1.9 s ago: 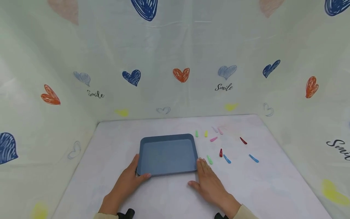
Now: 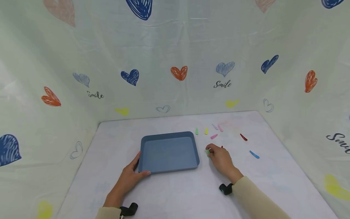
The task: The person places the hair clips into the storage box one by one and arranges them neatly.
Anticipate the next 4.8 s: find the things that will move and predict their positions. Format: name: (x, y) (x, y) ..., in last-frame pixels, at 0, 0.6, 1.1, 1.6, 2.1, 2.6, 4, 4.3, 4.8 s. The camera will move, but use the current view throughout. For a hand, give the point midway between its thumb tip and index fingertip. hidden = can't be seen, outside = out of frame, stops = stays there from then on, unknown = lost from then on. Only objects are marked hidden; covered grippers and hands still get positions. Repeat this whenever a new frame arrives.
green hair clip: (208, 153) (205, 143) (185, 138) (163, 140) (152, 150) stops
right hand: (206, 153) (204, 140) (184, 136) (161, 138) (150, 148) (148, 150) (151, 147) (163, 142) (215, 138)

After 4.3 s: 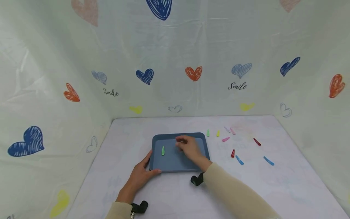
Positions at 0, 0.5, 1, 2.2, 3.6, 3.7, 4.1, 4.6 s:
blue hair clip: (240, 161) (240, 161) (240, 161) (242, 155) (201, 139) (196, 138) (180, 137) (173, 141)
right hand: (175, 142) (228, 141) (238, 156) (241, 151) (200, 135) (195, 134) (179, 135) (170, 138)

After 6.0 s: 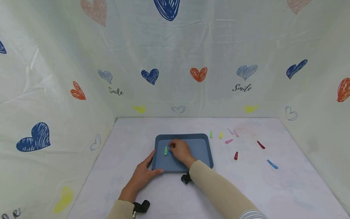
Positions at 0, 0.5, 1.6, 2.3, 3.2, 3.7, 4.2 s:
right hand: (167, 149) (166, 149) (176, 139) (238, 146) (237, 155) (238, 152) (239, 148)

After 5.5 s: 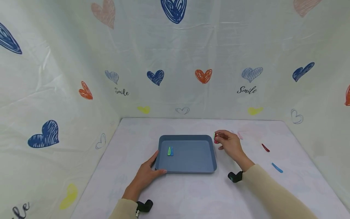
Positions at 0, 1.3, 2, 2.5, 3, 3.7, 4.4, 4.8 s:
red hair clip: (215, 138) (180, 143) (176, 149) stops
right hand: (215, 136) (179, 141) (173, 147) (173, 150) (173, 150) (174, 145) (213, 131) (240, 138)

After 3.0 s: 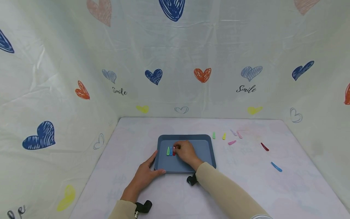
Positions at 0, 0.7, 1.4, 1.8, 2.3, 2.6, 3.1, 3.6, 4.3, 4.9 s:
pink hair clip: (232, 143) (232, 143) (232, 143) (232, 143) (232, 143) (232, 143) (232, 142) (235, 140) (226, 136) (214, 134)
right hand: (172, 150) (173, 144) (213, 130) (239, 137) (235, 137) (232, 140) (232, 141) (235, 138) (226, 133) (213, 130)

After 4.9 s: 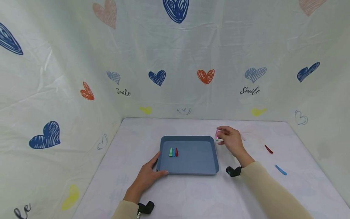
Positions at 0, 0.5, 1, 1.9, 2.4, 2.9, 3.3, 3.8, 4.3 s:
pink hair clip: (217, 135) (201, 136) (186, 143) (180, 152) stops
right hand: (217, 132) (200, 133) (185, 140) (178, 149) (178, 150) (178, 148) (180, 144) (207, 128) (231, 132)

